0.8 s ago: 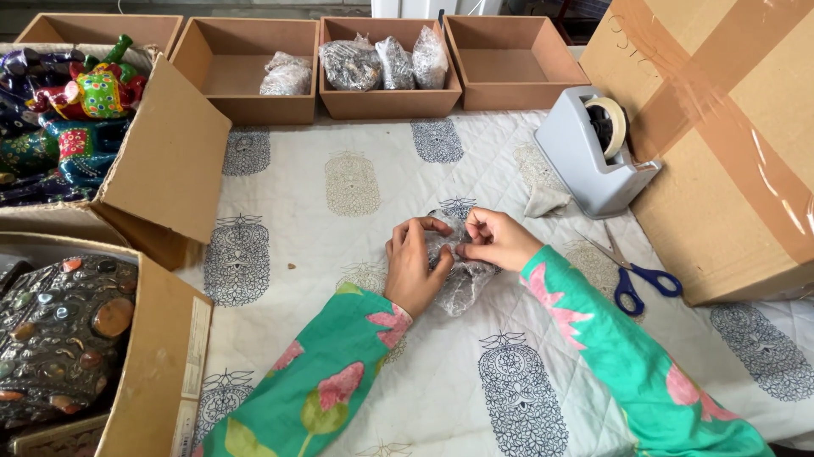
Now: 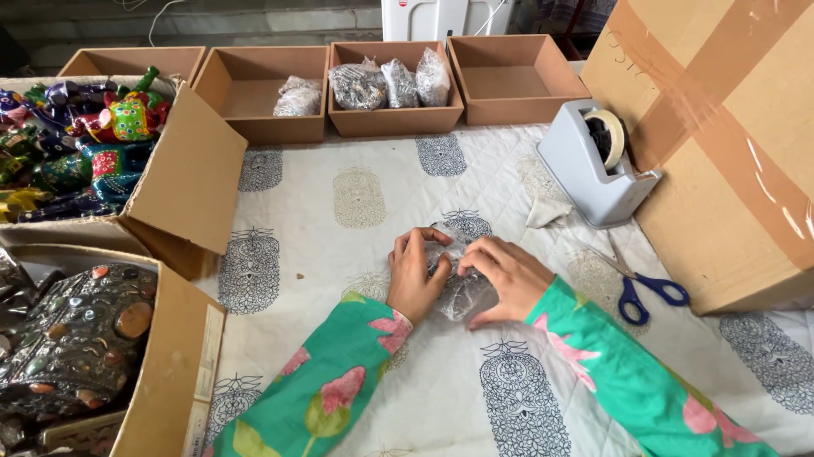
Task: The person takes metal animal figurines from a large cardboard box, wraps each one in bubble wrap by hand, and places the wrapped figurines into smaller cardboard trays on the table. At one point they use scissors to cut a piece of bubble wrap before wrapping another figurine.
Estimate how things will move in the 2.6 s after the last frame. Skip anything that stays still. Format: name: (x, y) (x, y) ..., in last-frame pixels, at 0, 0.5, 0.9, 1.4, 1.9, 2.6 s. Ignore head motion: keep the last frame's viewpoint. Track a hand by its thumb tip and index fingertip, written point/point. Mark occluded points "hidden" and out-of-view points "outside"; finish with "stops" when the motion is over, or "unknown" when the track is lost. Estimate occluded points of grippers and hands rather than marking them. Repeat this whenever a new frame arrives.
bubble-wrapped metal figurine: (458, 277) (453, 259) stops
left hand: (446, 259)/(441, 240) (442, 255)/(443, 247) (454, 279)/(446, 262) (448, 265)/(442, 246) (454, 273)/(448, 229) (459, 281)/(456, 233)
right hand: (472, 324)/(465, 272) (458, 273)/(465, 268) (465, 263)/(476, 245) (461, 274)/(461, 238) (481, 277)/(471, 244) (503, 230)/(506, 213)

